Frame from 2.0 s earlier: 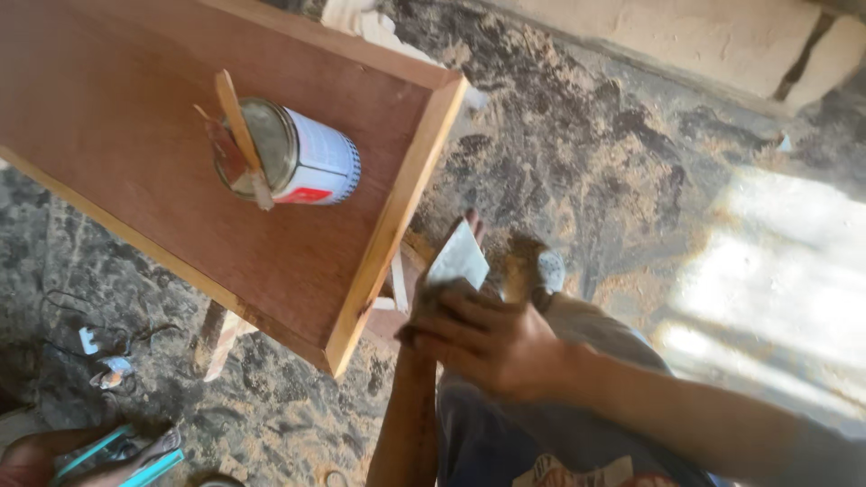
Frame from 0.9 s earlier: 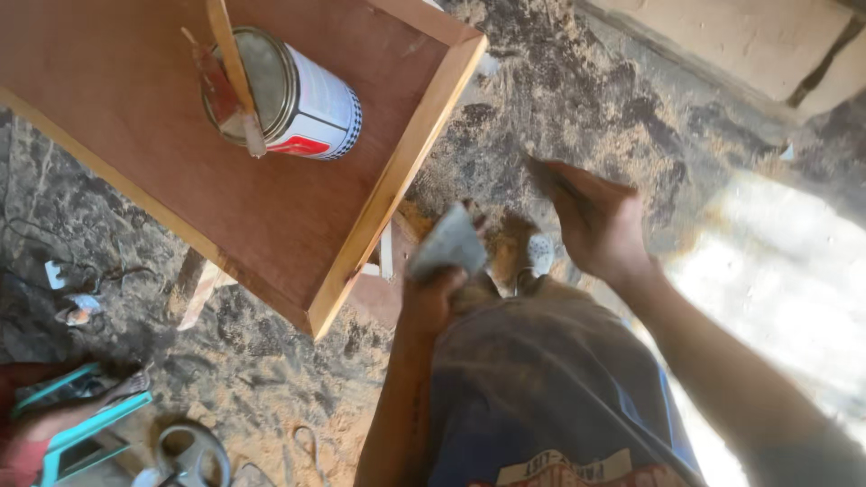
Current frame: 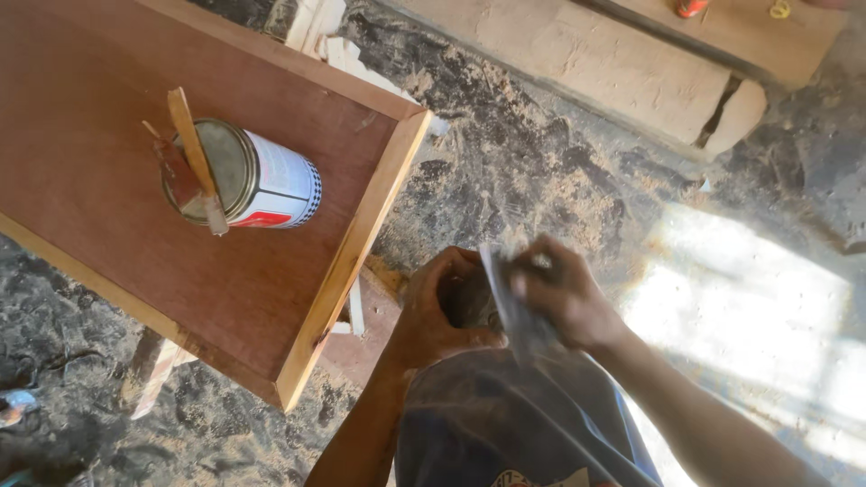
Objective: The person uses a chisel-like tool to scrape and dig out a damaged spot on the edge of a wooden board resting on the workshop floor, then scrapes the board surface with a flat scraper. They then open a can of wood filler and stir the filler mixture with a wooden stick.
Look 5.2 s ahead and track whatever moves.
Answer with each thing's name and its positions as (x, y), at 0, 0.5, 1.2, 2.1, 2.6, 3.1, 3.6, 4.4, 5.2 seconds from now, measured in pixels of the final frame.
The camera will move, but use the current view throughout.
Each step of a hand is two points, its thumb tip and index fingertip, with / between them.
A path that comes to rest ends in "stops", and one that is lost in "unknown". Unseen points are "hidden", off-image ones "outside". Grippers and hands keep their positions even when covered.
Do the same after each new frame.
small metal scraper blade: (471, 300) (491, 294) (307, 306) (299, 322) (210, 315) stops
wide dark metal scraper blade: (514, 308) (616, 376) (410, 190) (353, 154) stops
round metal can lid: (208, 170) (208, 170) (208, 170) (208, 170) (208, 166) (198, 166) (214, 164) (295, 109) (222, 183)
flat wooden stirring stick: (198, 161) (198, 161) (198, 161) (198, 161) (198, 161) (198, 161) (198, 161) (283, 98) (176, 167)
small red hardener tube: (176, 172) (176, 172) (176, 172) (176, 172) (176, 172) (176, 172) (161, 160) (280, 275) (184, 262)
left hand: (500, 342)/(479, 273) (507, 357)/(485, 261) (319, 291)/(314, 268) (313, 327)/(289, 328) (231, 243)/(221, 233) (217, 219)/(217, 209) (207, 159)/(179, 174) (302, 275)/(282, 281) (243, 220)/(264, 224)
right hand: (522, 291)/(523, 274) (603, 349)/(573, 318) (413, 172)/(410, 155) (314, 107)/(313, 103) (262, 122)/(262, 108) (253, 123)/(262, 114) (258, 113)/(264, 111) (348, 60)/(349, 65) (265, 139)/(237, 123)

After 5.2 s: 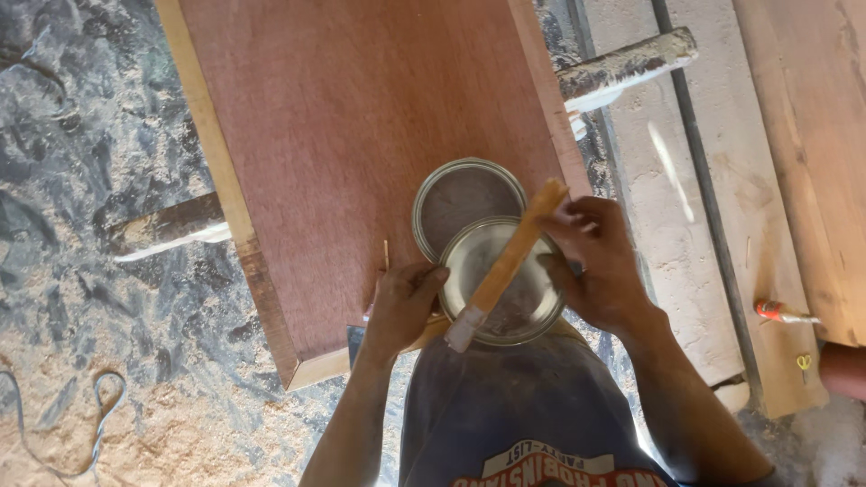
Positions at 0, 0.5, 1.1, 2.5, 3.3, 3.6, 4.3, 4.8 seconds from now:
round metal can lid: (502, 281) (473, 303) (411, 302) (468, 332) (470, 319) (473, 332) (488, 336) (492, 334)
flat wooden stirring stick: (506, 265) (461, 311) (643, 245) (597, 248) (588, 311) (585, 313) (601, 310) (594, 309)
left hand: (444, 269)/(449, 278) (417, 289)/(424, 295) (357, 308)/(373, 306) (360, 297)/(444, 274) (372, 319)/(469, 263) (399, 338)/(482, 287) (438, 348)/(504, 283) (472, 320)/(529, 282)
right hand: (545, 254)/(542, 227) (505, 291)/(484, 270) (614, 271)/(612, 254) (540, 303)/(533, 295) (629, 356)/(621, 304) (626, 358)/(614, 308) (641, 354)/(627, 302) (639, 353)/(620, 301)

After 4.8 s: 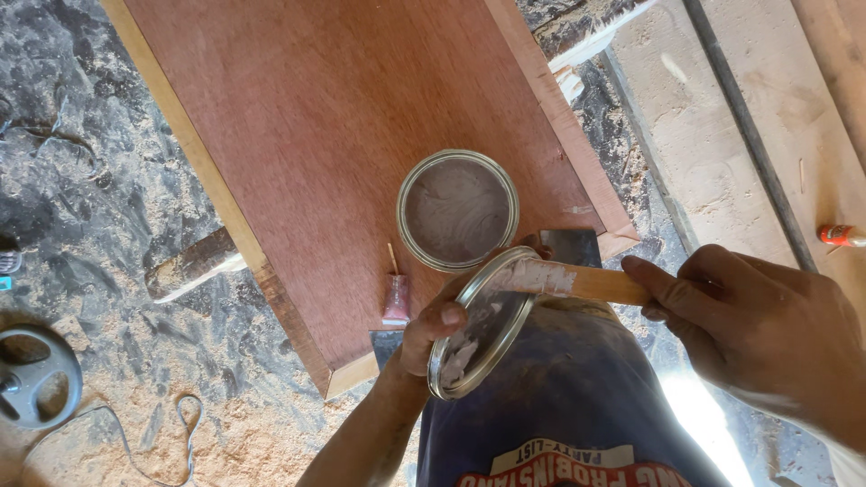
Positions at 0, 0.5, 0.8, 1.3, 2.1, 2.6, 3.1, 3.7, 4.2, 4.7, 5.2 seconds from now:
wide dark metal scraper blade: (571, 250) (571, 250) (571, 250) (571, 250) (571, 250) (565, 243) (580, 261) (703, 259) (679, 270) (659, 265) (636, 256)
round metal can lid: (483, 322) (488, 310) (471, 291) (424, 246) (429, 222) stops
flat wooden stirring stick: (579, 283) (567, 288) (580, 293) (601, 287) (655, 257) (679, 274) (704, 292) (747, 287) (744, 314) (754, 320) (696, 310)
left hand: (454, 313)/(521, 261) (445, 274)/(513, 259) (416, 256)/(487, 237) (348, 226)/(393, 193) (336, 255)/(355, 244) (589, 269)/(615, 243) (569, 251)/(562, 232) (652, 245)/(652, 228) (632, 260)/(635, 243) (614, 258)/(624, 248) (599, 248)/(614, 241)
right hand: (649, 316)/(621, 264) (639, 316)/(612, 270) (647, 319)/(623, 274) (650, 317)/(639, 275) (674, 297)/(676, 263) (686, 314)/(694, 288) (692, 326)/(696, 318) (749, 324)/(770, 290) (771, 364)/(778, 325) (767, 371)/(775, 328) (724, 365)/(729, 326)

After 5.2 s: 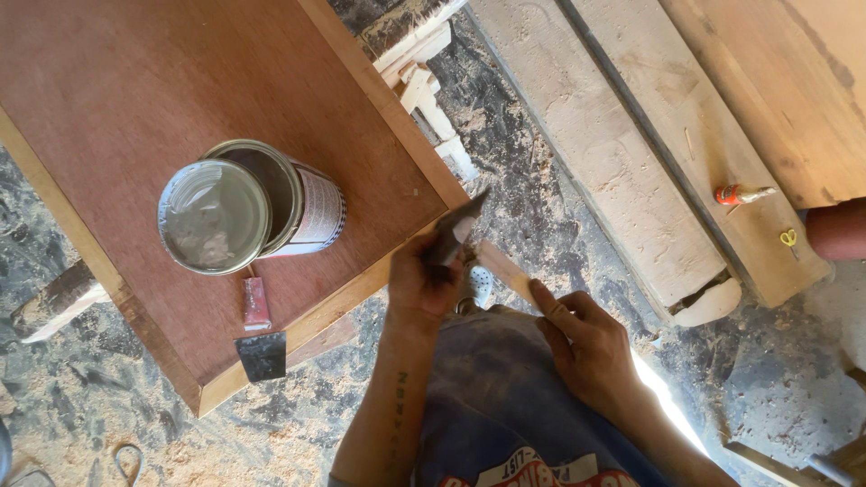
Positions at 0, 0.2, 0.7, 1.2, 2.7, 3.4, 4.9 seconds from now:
wide dark metal scraper blade: (457, 229) (433, 227) (428, 240) (420, 236) stops
round metal can lid: (214, 216) (214, 216) (214, 216) (214, 216) (203, 217) (226, 246) (270, 251)
flat wooden stirring stick: (509, 272) (546, 259) (570, 278) (566, 253) (293, 196) (298, 205) (303, 257)
left hand: (432, 227)/(447, 219) (413, 208)/(421, 205) (428, 219)/(400, 212) (293, 266)/(310, 267) (157, 192)/(161, 211) (195, 204)/(191, 233) (226, 173)/(257, 187)
right hand: (542, 323)/(536, 283) (558, 316)/(562, 274) (569, 317)/(580, 279) (563, 289)/(571, 257) (332, 213)/(299, 182) (339, 228)/(300, 191) (352, 277)/(317, 237)

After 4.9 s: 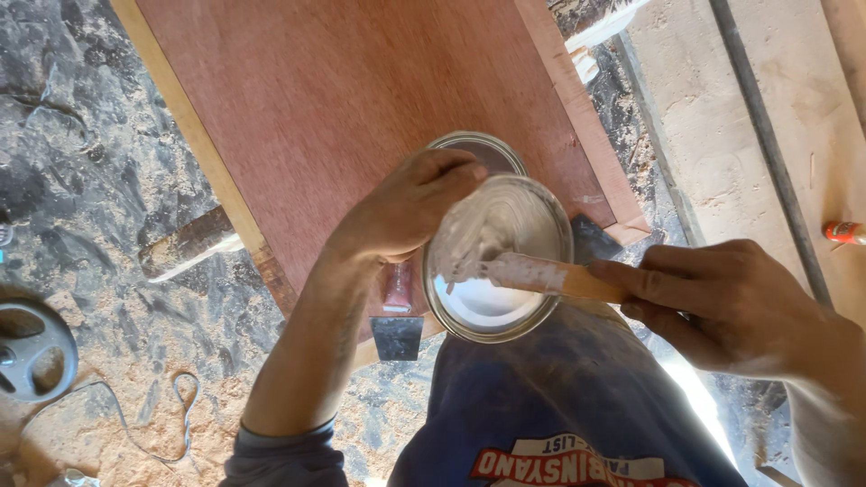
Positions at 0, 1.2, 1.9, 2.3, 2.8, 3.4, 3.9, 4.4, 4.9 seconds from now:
round metal can lid: (498, 258) (560, 248) (574, 244) (574, 230) (583, 245) (611, 302) (585, 324) (497, 220) (442, 184)
flat wooden stirring stick: (560, 279) (575, 309) (553, 302) (585, 287) (587, 316) (574, 324) (574, 329) (632, 317) (649, 283)
left hand: (486, 174)/(494, 188) (500, 207)/(493, 243) (482, 221)/(512, 227) (447, 211)/(487, 213) (469, 219)/(490, 222) (536, 240)/(544, 248) (536, 250)/(540, 257) (410, 203)/(429, 205) (369, 181)/(381, 204)
right hand: (623, 313)/(587, 263) (643, 356)/(596, 293) (608, 365)/(580, 291) (635, 348)/(620, 288) (654, 377)/(622, 309) (641, 385)/(612, 319) (624, 366)/(611, 322) (658, 358)/(669, 314) (648, 319)/(666, 284)

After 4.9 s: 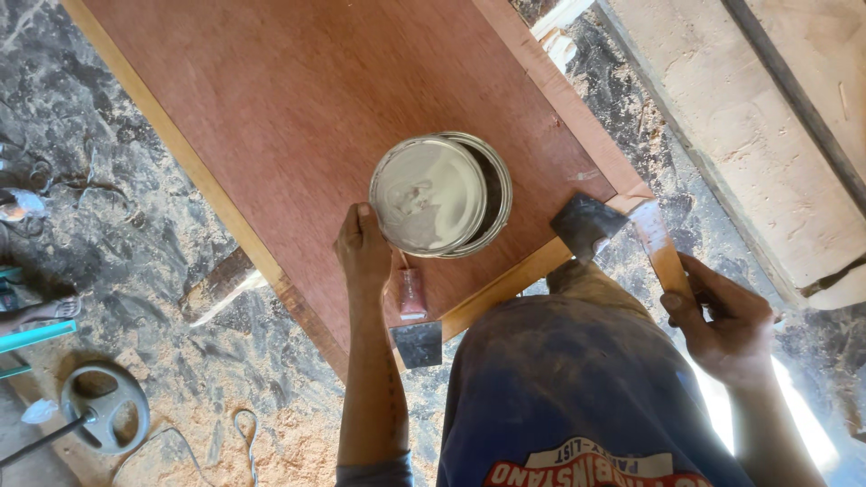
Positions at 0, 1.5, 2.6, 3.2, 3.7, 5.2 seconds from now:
wide dark metal scraper blade: (587, 226) (637, 213) (612, 231) (598, 226) (582, 213) hidden
round metal can lid: (428, 195) (421, 204) (421, 204) (421, 204) (418, 189) (421, 167)
flat wooden stirring stick: (663, 257) (591, 276) (580, 267) (639, 307) (567, 229) (462, 188)
left hand: (362, 204)/(378, 224) (556, 267)/(578, 200) (546, 257)/(578, 196) (555, 253)/(550, 207) (360, 225)/(382, 224) (397, 153)/(392, 174)
right hand: (669, 296)/(682, 256) (584, 290)/(605, 265) (562, 275)/(593, 254) (614, 320)/(616, 312) (585, 257)/(571, 237) (523, 204)/(479, 167)

